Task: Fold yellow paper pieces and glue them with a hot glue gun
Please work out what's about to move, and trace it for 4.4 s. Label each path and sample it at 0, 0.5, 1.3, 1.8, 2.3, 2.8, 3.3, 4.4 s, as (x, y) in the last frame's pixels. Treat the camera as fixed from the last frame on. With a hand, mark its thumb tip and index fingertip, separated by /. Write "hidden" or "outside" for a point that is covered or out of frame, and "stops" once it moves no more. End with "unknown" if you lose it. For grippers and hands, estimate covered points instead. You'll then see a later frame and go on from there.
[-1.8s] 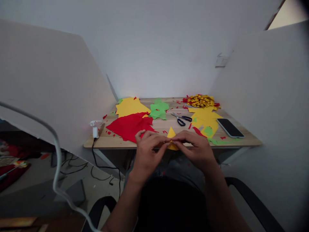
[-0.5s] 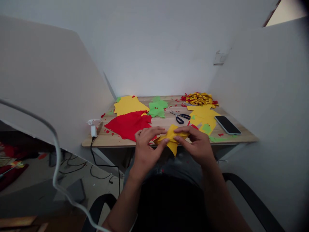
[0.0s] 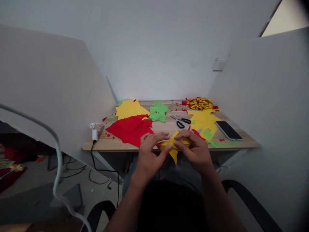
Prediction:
folded yellow paper piece: (174, 143) (173, 141) (161, 145) (166, 146) (172, 143) (170, 143) (169, 141) (172, 142)
left hand: (171, 145)/(169, 138) (173, 142)/(172, 139) (158, 140)/(157, 141) (166, 144)/(163, 142) (169, 142)/(171, 141) (168, 141)/(169, 140) (166, 141)/(168, 142) (168, 142)/(162, 130)
right hand: (176, 142)/(174, 141) (177, 143)/(175, 141) (165, 145)/(162, 144) (170, 143)/(167, 139) (177, 141)/(174, 141) (174, 140)/(171, 138) (174, 139)/(171, 140) (176, 141)/(172, 134)

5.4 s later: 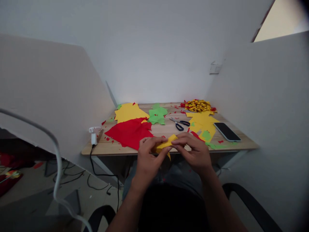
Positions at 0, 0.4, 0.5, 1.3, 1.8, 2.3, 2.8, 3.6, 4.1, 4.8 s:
folded yellow paper piece: (168, 144) (169, 145) (169, 149) (166, 148) (165, 148) (163, 149) (166, 150) (161, 147) (162, 142) (164, 142)
left hand: (170, 146)/(167, 143) (171, 151)/(167, 150) (170, 152)/(167, 148) (168, 152)/(164, 147) (168, 151)/(164, 146) (166, 154)/(163, 151) (165, 155)/(164, 151) (158, 142)/(156, 141) (160, 145)/(156, 142) (163, 149)/(161, 147)
right hand: (174, 144)/(170, 144) (172, 149)/(168, 148) (171, 149)/(168, 148) (170, 151)/(167, 149) (170, 152)/(165, 151) (167, 151)/(165, 146) (169, 154)/(169, 151) (169, 149)/(168, 143) (169, 142)/(165, 142) (167, 147)/(165, 146)

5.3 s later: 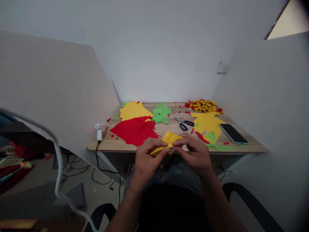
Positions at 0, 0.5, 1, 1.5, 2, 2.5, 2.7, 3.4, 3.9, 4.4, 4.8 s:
folded yellow paper piece: (169, 142) (170, 146) (171, 148) (166, 148) (168, 155) (169, 157) (168, 154) (171, 167) (170, 151) (166, 152) (167, 156)
left hand: (169, 149)/(167, 147) (171, 153)/(167, 149) (171, 151)/(168, 146) (166, 144)/(162, 143) (167, 146)/(165, 143) (170, 147)/(167, 147) (168, 146)/(166, 146) (172, 152)/(166, 150) (170, 148)/(164, 147) (168, 146)/(162, 144) (168, 147)/(164, 147)
right hand: (174, 146)/(172, 147) (172, 152)/(170, 148) (172, 151)/(170, 144) (171, 150)/(170, 149) (173, 151)/(172, 153) (172, 156)/(168, 153) (173, 152)/(169, 154) (171, 161)/(171, 157) (169, 158)/(166, 160) (168, 155)/(166, 156) (168, 157)/(167, 156)

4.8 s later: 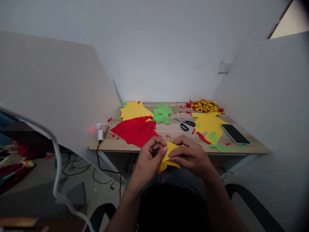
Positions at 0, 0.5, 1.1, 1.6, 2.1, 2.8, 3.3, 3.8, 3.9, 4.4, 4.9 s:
folded yellow paper piece: (168, 157) (168, 154) (169, 157) (169, 153) (169, 157) (165, 144) (172, 149) (167, 143) stops
left hand: (169, 147)/(166, 147) (168, 147)/(164, 144) (170, 149)/(167, 148) (170, 147)/(166, 143) (170, 148)/(166, 146) (165, 148)/(162, 145) (169, 155)/(168, 151) (167, 151)/(165, 150) (167, 151)/(164, 146) (164, 144)/(163, 139) (166, 146)/(163, 141)
right hand: (169, 157)/(168, 156) (170, 157)/(171, 157) (172, 157)/(172, 157) (170, 155)/(171, 158) (171, 154)/(171, 153) (169, 147)/(165, 144) (171, 155)/(169, 148) (170, 150)/(169, 149) (171, 149)/(170, 149) (169, 148)/(168, 140) (169, 147)/(168, 143)

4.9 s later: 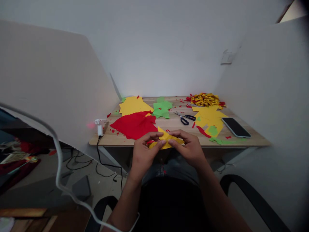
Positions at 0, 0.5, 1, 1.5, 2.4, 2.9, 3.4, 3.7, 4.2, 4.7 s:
left hand: (165, 140)/(162, 135) (163, 137)/(160, 136) (167, 141)/(164, 140) (167, 141)/(165, 139) (162, 137)/(159, 134) (165, 138)/(161, 135) (168, 142)/(164, 137) (168, 142)/(164, 138) (163, 135)/(159, 132) (160, 133)/(159, 130)
right hand: (168, 140)/(167, 137) (167, 140)/(167, 143) (169, 138)/(168, 143) (168, 139)/(167, 142) (170, 135)/(171, 130) (168, 141)/(167, 136) (169, 140)/(171, 135) (169, 139)/(168, 133) (170, 138)/(169, 129) (171, 137)/(170, 127)

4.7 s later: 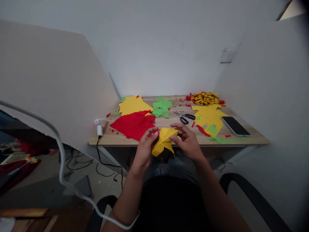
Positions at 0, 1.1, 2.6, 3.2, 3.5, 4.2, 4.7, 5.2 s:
folded yellow paper piece: (164, 140) (170, 144) (167, 119) (164, 109) stops
left hand: (160, 132)/(159, 129) (165, 136)/(170, 138) (164, 122)/(162, 117) (166, 106)/(164, 104) (164, 109)/(163, 111) stops
right hand: (170, 136)/(170, 127) (172, 134)/(169, 126) (170, 114)/(170, 110) (165, 104)/(167, 101) (165, 106)/(167, 103) (164, 107)/(165, 112) stops

